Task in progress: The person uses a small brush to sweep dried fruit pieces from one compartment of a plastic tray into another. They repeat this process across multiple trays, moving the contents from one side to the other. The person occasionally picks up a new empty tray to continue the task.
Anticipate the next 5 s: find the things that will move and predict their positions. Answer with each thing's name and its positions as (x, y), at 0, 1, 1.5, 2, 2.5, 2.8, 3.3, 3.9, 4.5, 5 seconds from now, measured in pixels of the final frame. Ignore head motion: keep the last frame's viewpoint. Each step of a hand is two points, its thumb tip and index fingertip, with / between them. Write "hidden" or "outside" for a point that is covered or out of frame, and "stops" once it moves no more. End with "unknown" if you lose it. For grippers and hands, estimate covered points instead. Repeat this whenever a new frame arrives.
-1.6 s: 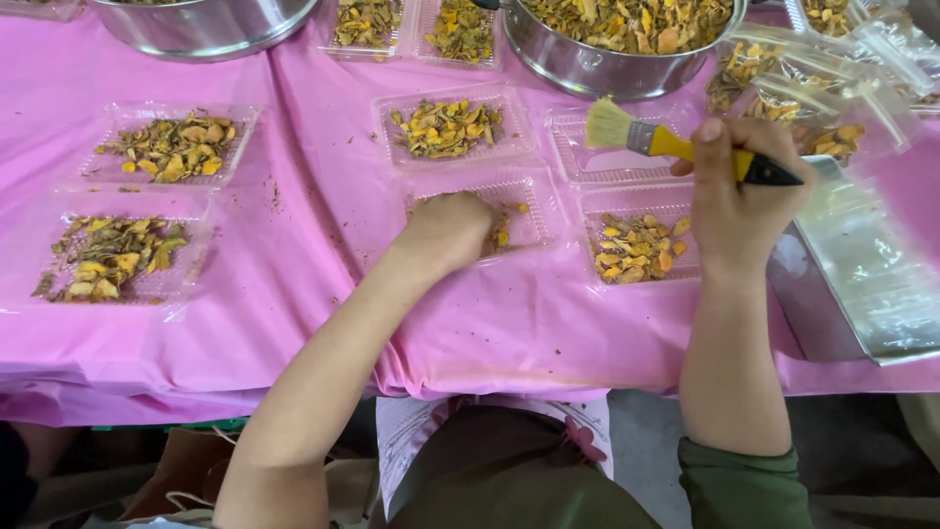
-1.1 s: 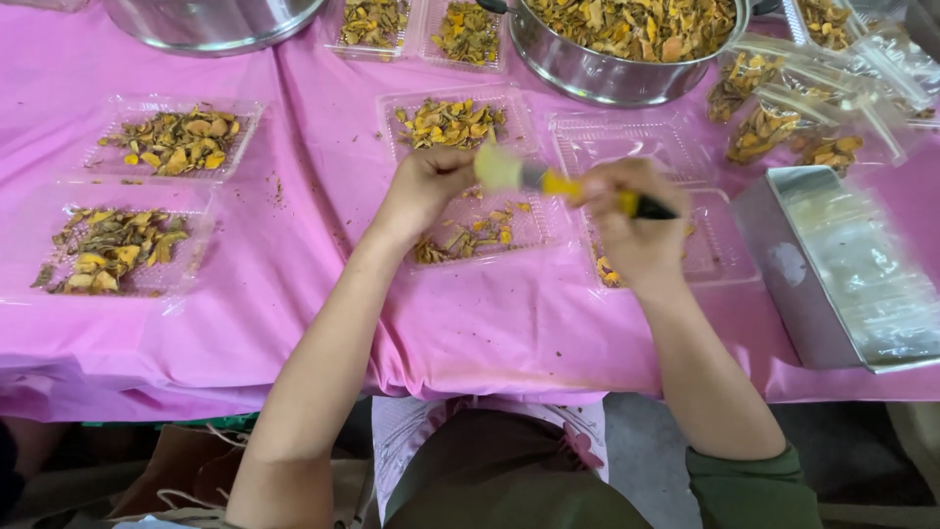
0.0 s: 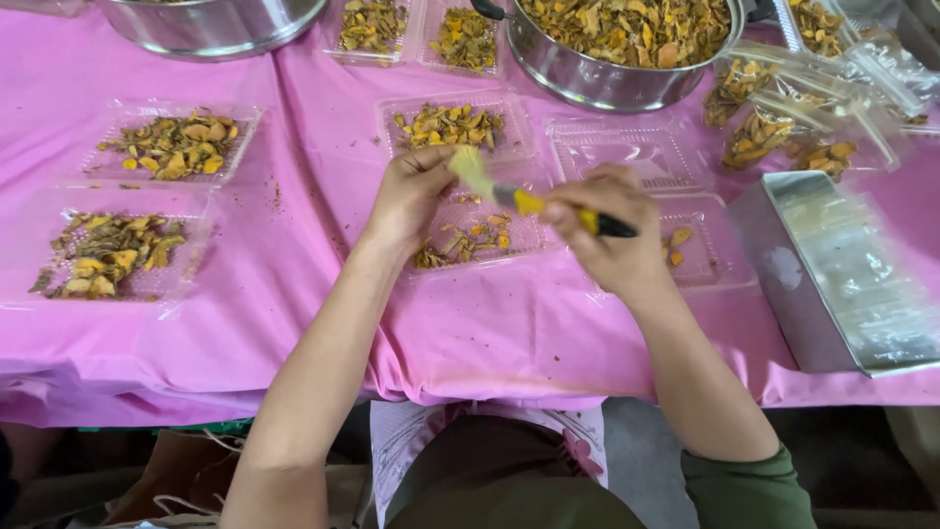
small brush with yellow and black handle: (543, 204) (673, 158) (682, 152) (651, 166) (568, 182) (561, 192) (692, 166) (666, 177) (574, 210) (550, 211)
dried yellow-orange slice: hidden hidden hidden hidden hidden (475, 148) (560, 210) hidden hidden hidden
left hand: (465, 156)/(470, 145) (537, 185)/(540, 166) (494, 235)/(490, 224) (494, 231)/(495, 235) (482, 170)/(486, 160) (483, 151)/(492, 144) (563, 209)/(569, 207) (447, 253)/(442, 252) (468, 162)/(476, 149) (481, 171)/(487, 158)
right hand: (556, 200)/(555, 195) (692, 149)/(679, 158) (707, 126)/(697, 150) (663, 142)/(657, 165) (579, 179)/(576, 184) (579, 183)/(579, 188) (731, 144)/(712, 156) (689, 146)/(682, 179) (581, 189)/(578, 195) (553, 200)/(558, 202)

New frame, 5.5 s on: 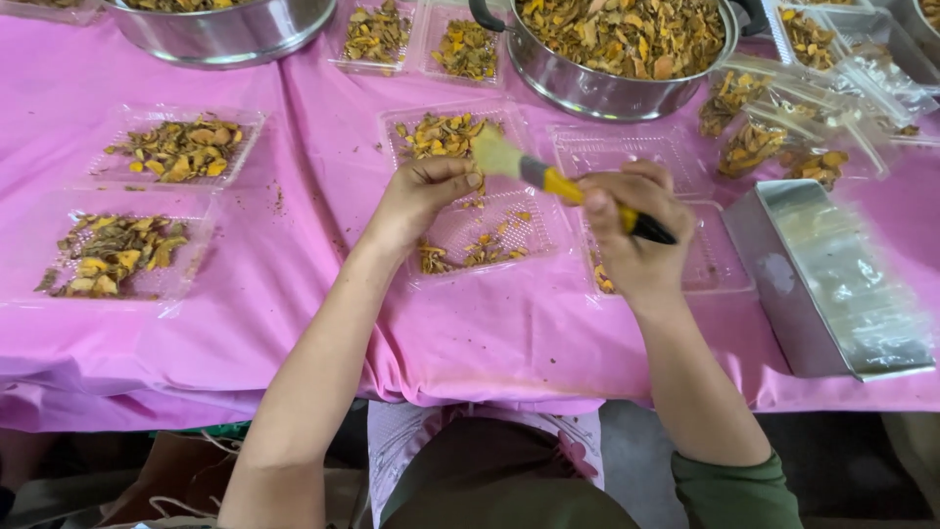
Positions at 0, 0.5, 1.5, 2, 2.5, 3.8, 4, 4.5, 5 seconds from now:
small brush with yellow and black handle: (573, 191) (643, 187) (659, 182) (558, 197) (585, 182) (619, 189) (604, 192) (550, 224) (551, 206)
dried yellow-orange slice: hidden hidden hidden hidden hidden (492, 223) (487, 206) (475, 160) (469, 150)
left hand: (479, 181)/(485, 171) (509, 188)/(514, 179) (489, 213)/(498, 219) (477, 155)/(488, 148) (480, 162)/(488, 156) (490, 242)/(487, 234) (491, 210)/(487, 203) (479, 168)/(482, 149) (473, 173)/(475, 141)
right hand: (587, 191)/(579, 190) (655, 178)/(650, 185) (670, 157)/(668, 171) (589, 189)/(581, 197) (604, 191)/(591, 189) (619, 171)/(620, 187) (603, 175)/(600, 185) (550, 204)/(554, 210) (562, 201)/(560, 198)

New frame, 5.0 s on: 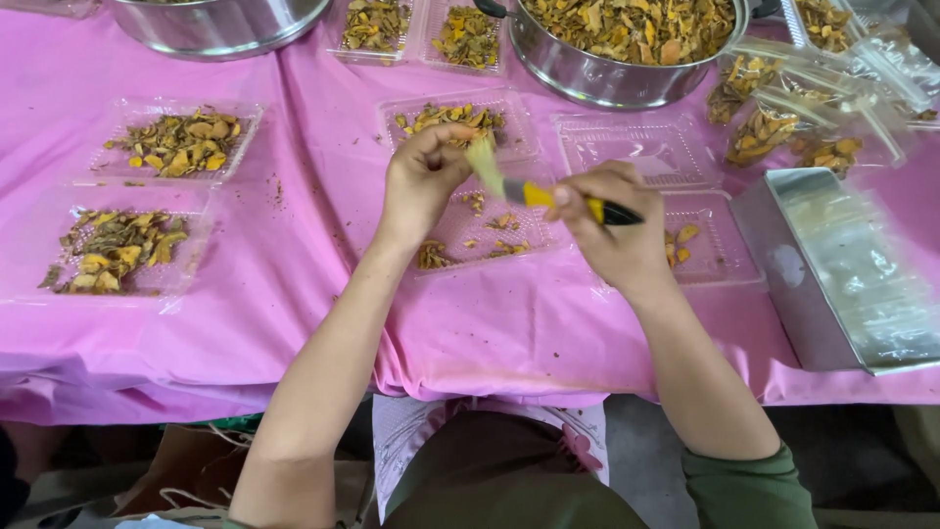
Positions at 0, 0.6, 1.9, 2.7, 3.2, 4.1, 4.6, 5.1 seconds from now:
small brush with yellow and black handle: (551, 198) (558, 211) (706, 151) (607, 167) (589, 189) (688, 137) (627, 159) (555, 188)
left hand: (472, 164)/(473, 131) (477, 164)/(474, 136) (487, 234)/(480, 238) (480, 160)/(470, 119) (479, 154)/(468, 114) (515, 222)/(519, 226) (513, 225)/(507, 214) (474, 150)/(486, 147)
right hand: (562, 193)/(561, 190) (564, 190)/(565, 190) (725, 119)/(713, 146) (609, 161)/(598, 174) (582, 176)/(584, 182) (713, 117)/(704, 142) (638, 142)/(631, 156) (579, 178)/(573, 176)

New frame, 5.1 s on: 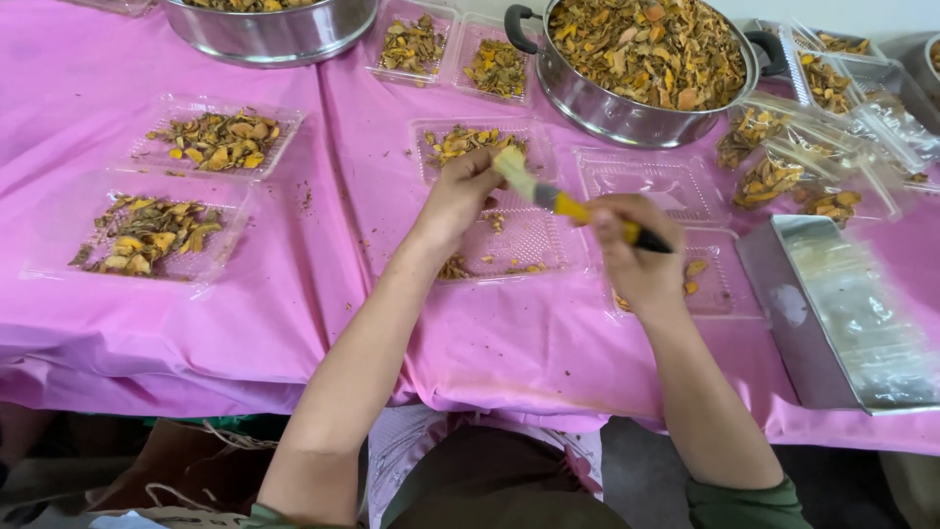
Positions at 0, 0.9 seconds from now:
right hand: (608, 204)/(600, 202) (595, 218)/(598, 220)

